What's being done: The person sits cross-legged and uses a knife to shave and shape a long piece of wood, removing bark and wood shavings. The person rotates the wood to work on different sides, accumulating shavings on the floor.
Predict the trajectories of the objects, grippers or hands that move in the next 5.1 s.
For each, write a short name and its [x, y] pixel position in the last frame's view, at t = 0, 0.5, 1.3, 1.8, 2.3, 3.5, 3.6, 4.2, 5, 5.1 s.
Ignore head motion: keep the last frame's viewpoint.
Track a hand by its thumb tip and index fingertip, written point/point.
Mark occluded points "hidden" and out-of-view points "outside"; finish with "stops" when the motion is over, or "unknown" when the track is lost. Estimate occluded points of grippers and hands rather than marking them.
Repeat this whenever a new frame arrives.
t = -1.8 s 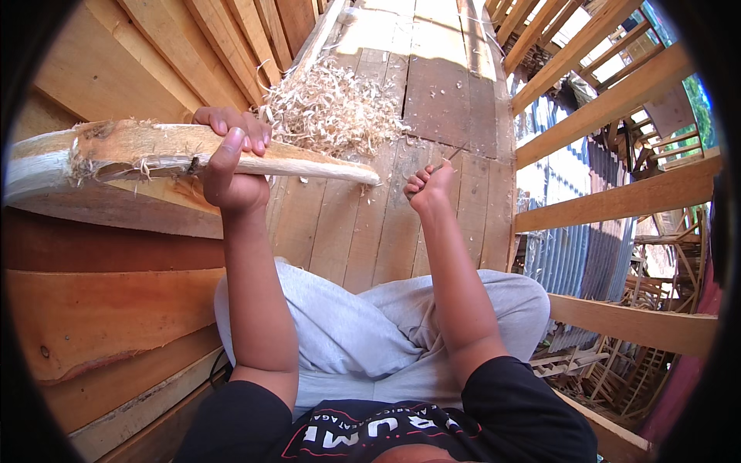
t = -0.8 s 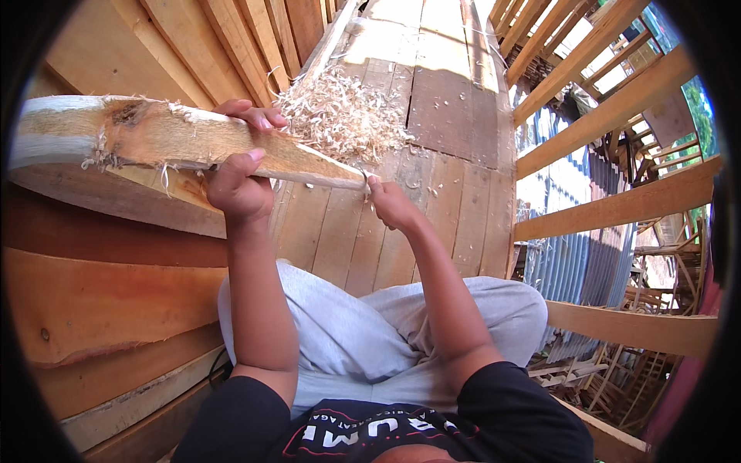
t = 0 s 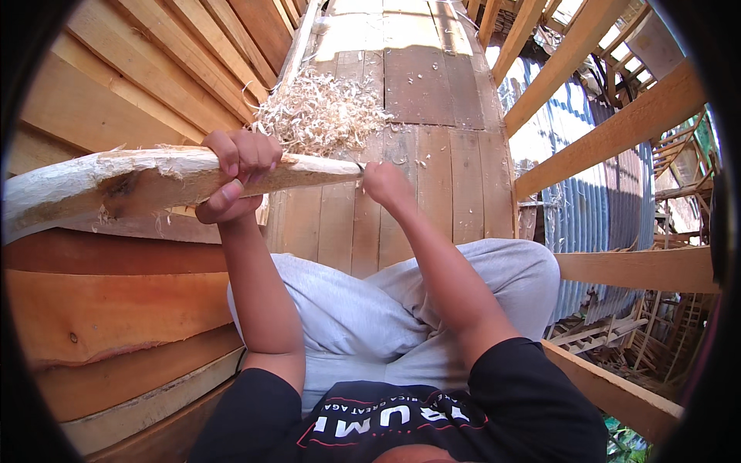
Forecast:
long tapered piece of wood: [191, 176] [204, 165] [180, 139] [161, 147] [157, 159] [167, 176] [166, 178] [181, 181] [172, 143] [171, 130]
knife with dark handle: [359, 167] [390, 167] [347, 146] [347, 151] [355, 167] [356, 169] [351, 172] [337, 156] [347, 158] [350, 159]
left hand: [238, 191]/[230, 167] [258, 190]/[251, 169] [275, 164]/[264, 130] [251, 134]/[246, 130] [271, 150]/[266, 152] [219, 151]/[226, 156] [220, 151]/[227, 156] [229, 172]/[231, 169] [241, 136]/[246, 136] [237, 130]/[243, 132]
right hand: [372, 161]/[374, 178] [388, 172]/[394, 180] [365, 163]/[369, 177] [367, 164]/[371, 179] [366, 172]/[371, 179] [363, 176]/[370, 182] [359, 175]/[365, 182] [359, 168]/[364, 181] [370, 170]/[369, 178] [367, 171]/[366, 179]

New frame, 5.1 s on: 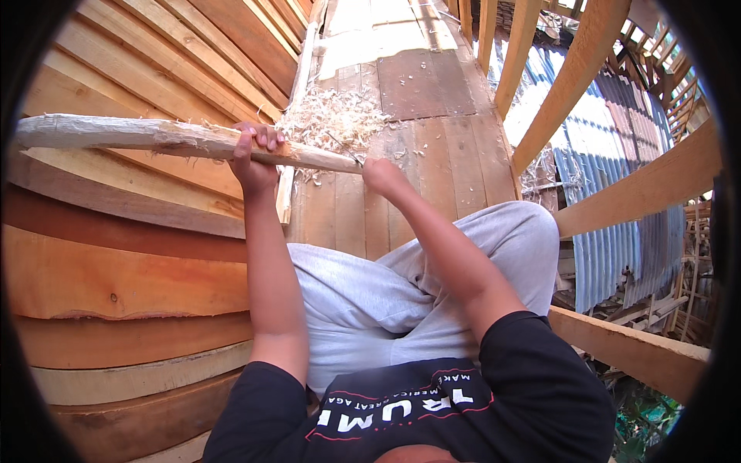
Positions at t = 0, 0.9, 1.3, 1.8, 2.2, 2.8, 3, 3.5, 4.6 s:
long tapered piece of wood: [197, 140] [224, 92] [252, 59] [255, 56] [245, 66] [263, 46] [266, 46] [280, 45] [263, 55]
knife with dark handle: [351, 156] [381, 168] [383, 152] [380, 155] [372, 175] [379, 150] [373, 150] [373, 144] [386, 149]
left hand: [244, 136]/[250, 138] [282, 96]/[282, 99] [298, 64]/[300, 69] [294, 53]/[295, 60] [274, 59]/[272, 67] [298, 48]/[292, 53] [302, 46]/[297, 50] [317, 46]/[311, 53] [299, 53]/[298, 58]
right hand: [366, 164]/[369, 173] [390, 174]/[394, 187] [389, 165]/[390, 172] [390, 167]/[393, 174] [379, 178]/[383, 188] [380, 160]/[380, 170] [373, 156]/[378, 173] [374, 154]/[375, 170] [383, 149]/[386, 165]

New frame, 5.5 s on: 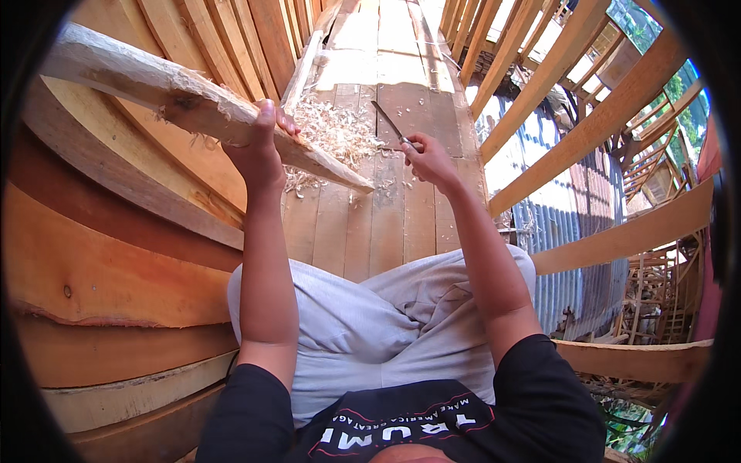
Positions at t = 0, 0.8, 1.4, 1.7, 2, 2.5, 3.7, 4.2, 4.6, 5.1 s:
long tapered piece of wood: [215, 113] [196, 134] [196, 151] [193, 154] [191, 155] [197, 153] [207, 150] stops
knife with dark handle: [396, 130] [378, 199] [368, 184] [361, 225] [363, 192] [414, 189] [428, 187] [395, 205] [398, 197] [385, 208]
left hand: [271, 103]/[264, 109] [211, 123]/[215, 124] [185, 138]/[194, 135] [180, 143]/[189, 139] [177, 141]/[188, 138] [184, 140]/[193, 139] [197, 137]/[206, 134] [201, 134]/[210, 132] stops
right hand: [409, 147]/[403, 149] [401, 194]/[395, 189] [389, 191]/[386, 185] [379, 210]/[374, 205] [383, 192]/[381, 186] [433, 180]/[427, 175] [450, 180]/[446, 172] [414, 187]/[409, 180] [419, 184]/[414, 179] [405, 196]/[399, 189]

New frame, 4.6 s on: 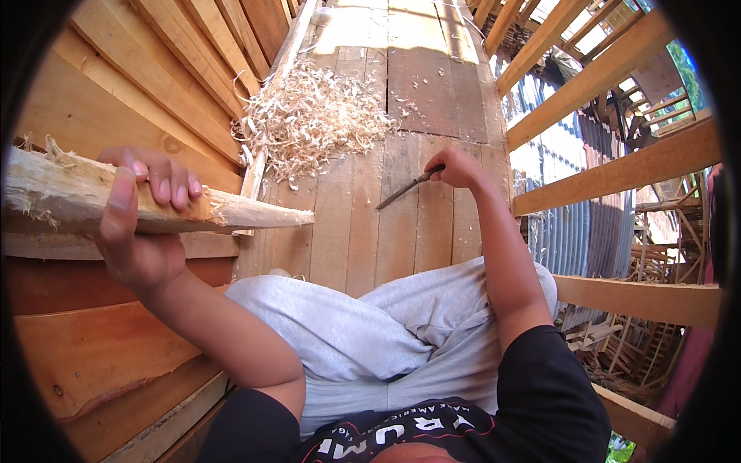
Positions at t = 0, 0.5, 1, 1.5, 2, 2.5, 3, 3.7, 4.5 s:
long tapered piece of wood: [137, 203] [139, 203] [139, 203] [142, 200] [138, 201] [137, 187] [171, 182] [202, 159] [191, 140]
knife with dark handle: [410, 186] [394, 199] [389, 170] [394, 161] [370, 199] [364, 177] [365, 162] [364, 176] [329, 155]
left hand: [117, 188]/[136, 171] [118, 186]/[139, 167] [118, 186]/[139, 167] [124, 179]/[144, 160] [118, 183]/[138, 165] [142, 173]/[157, 153] [188, 188]/[203, 156] [239, 174]/[243, 116] [245, 149]/[224, 99]
right hand: [436, 173]/[430, 165] [418, 186]/[411, 177] [416, 171]/[410, 161] [420, 167]/[414, 159] [396, 191]/[389, 183] [389, 179]/[388, 174] [372, 169]/[374, 177] [373, 183]/[379, 194] [349, 180]/[353, 192]

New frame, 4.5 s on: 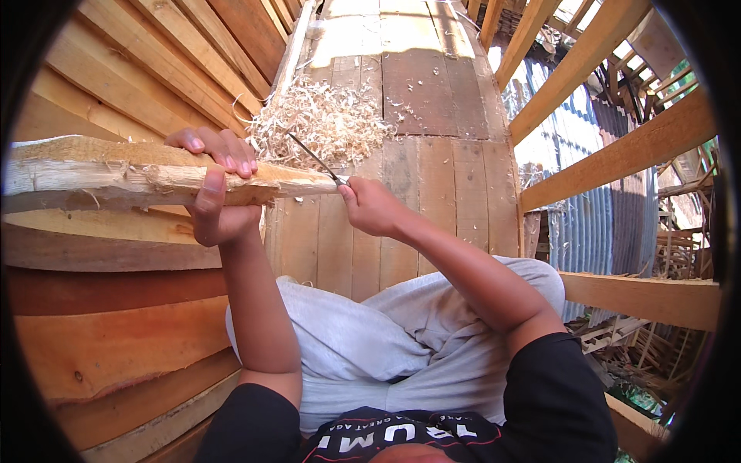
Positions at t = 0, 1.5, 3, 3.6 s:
long tapered piece of wood: [174, 176] [176, 161] [181, 165] [191, 164]
knife with dark handle: [323, 166] [347, 177] [344, 182] [344, 169]
left hand: [214, 178]/[196, 139] [204, 168]/[191, 138] [198, 162]/[191, 135] [206, 155]/[195, 133]

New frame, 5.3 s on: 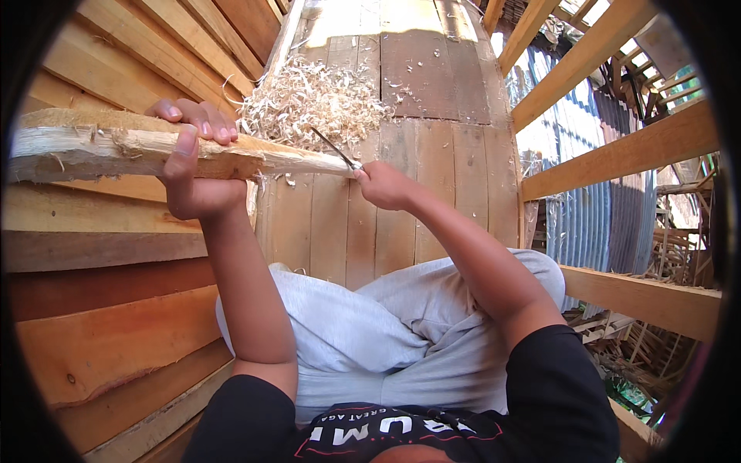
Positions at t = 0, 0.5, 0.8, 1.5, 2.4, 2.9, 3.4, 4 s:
long tapered piece of wood: [171, 149] [168, 144] [159, 148] [155, 148] [140, 153] [146, 130] [145, 147] [152, 146]
knife with dark handle: [342, 155] [357, 162] [335, 151] [308, 143] [306, 162] [336, 155] [310, 150] [334, 163]
left hand: [183, 141]/[176, 113] [186, 137]/[177, 109] [178, 141]/[172, 113] [179, 141]/[171, 116] [156, 134]/[154, 129] [205, 112]/[191, 104] [173, 125]/[166, 122] [184, 127]/[173, 118]
right hand: [354, 171]/[363, 181] [366, 174]/[375, 185] [353, 171]/[361, 184] [334, 169]/[347, 184] [321, 181]/[333, 184] [356, 175]/[364, 186] [340, 173]/[350, 181] [345, 175]/[354, 184]

